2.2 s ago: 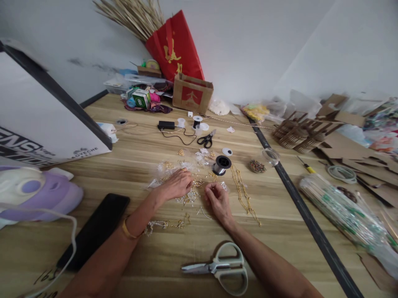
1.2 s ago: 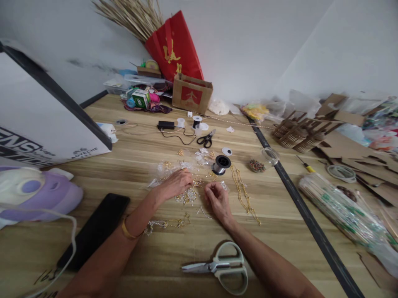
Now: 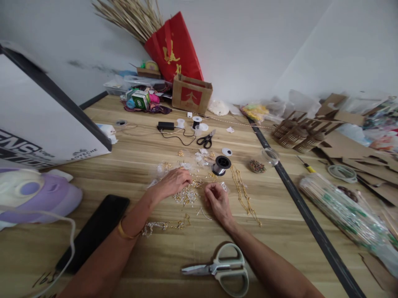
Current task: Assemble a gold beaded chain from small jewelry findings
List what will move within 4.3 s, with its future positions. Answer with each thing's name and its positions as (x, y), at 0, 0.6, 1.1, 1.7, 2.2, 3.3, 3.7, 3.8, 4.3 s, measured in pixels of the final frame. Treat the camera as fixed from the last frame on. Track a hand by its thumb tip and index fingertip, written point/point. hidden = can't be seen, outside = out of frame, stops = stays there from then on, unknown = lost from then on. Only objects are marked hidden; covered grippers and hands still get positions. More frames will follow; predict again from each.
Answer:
left hand: (189, 183)/(189, 187) (189, 185)/(188, 190) (190, 184)/(189, 187) (191, 181)/(193, 181) (191, 183)/(194, 182) (196, 191)/(201, 186) (203, 191)/(206, 184) (204, 190)/(206, 183) (208, 190)/(205, 186)

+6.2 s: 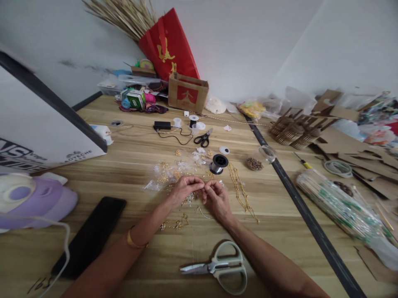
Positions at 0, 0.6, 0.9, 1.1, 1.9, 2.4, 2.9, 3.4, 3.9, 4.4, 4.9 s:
thin wire strand with gold beads: (204, 187) (204, 186) (204, 187) (203, 187) (199, 194) stops
left hand: (207, 186)/(205, 189) (206, 185)/(204, 186) (205, 186)/(203, 187) (205, 184)/(202, 186) (199, 192)/(196, 193) stops
right hand: (207, 186)/(206, 190) (205, 187)/(205, 190) (205, 187)/(205, 191) (205, 187)/(205, 190) (203, 192)/(203, 195) stops

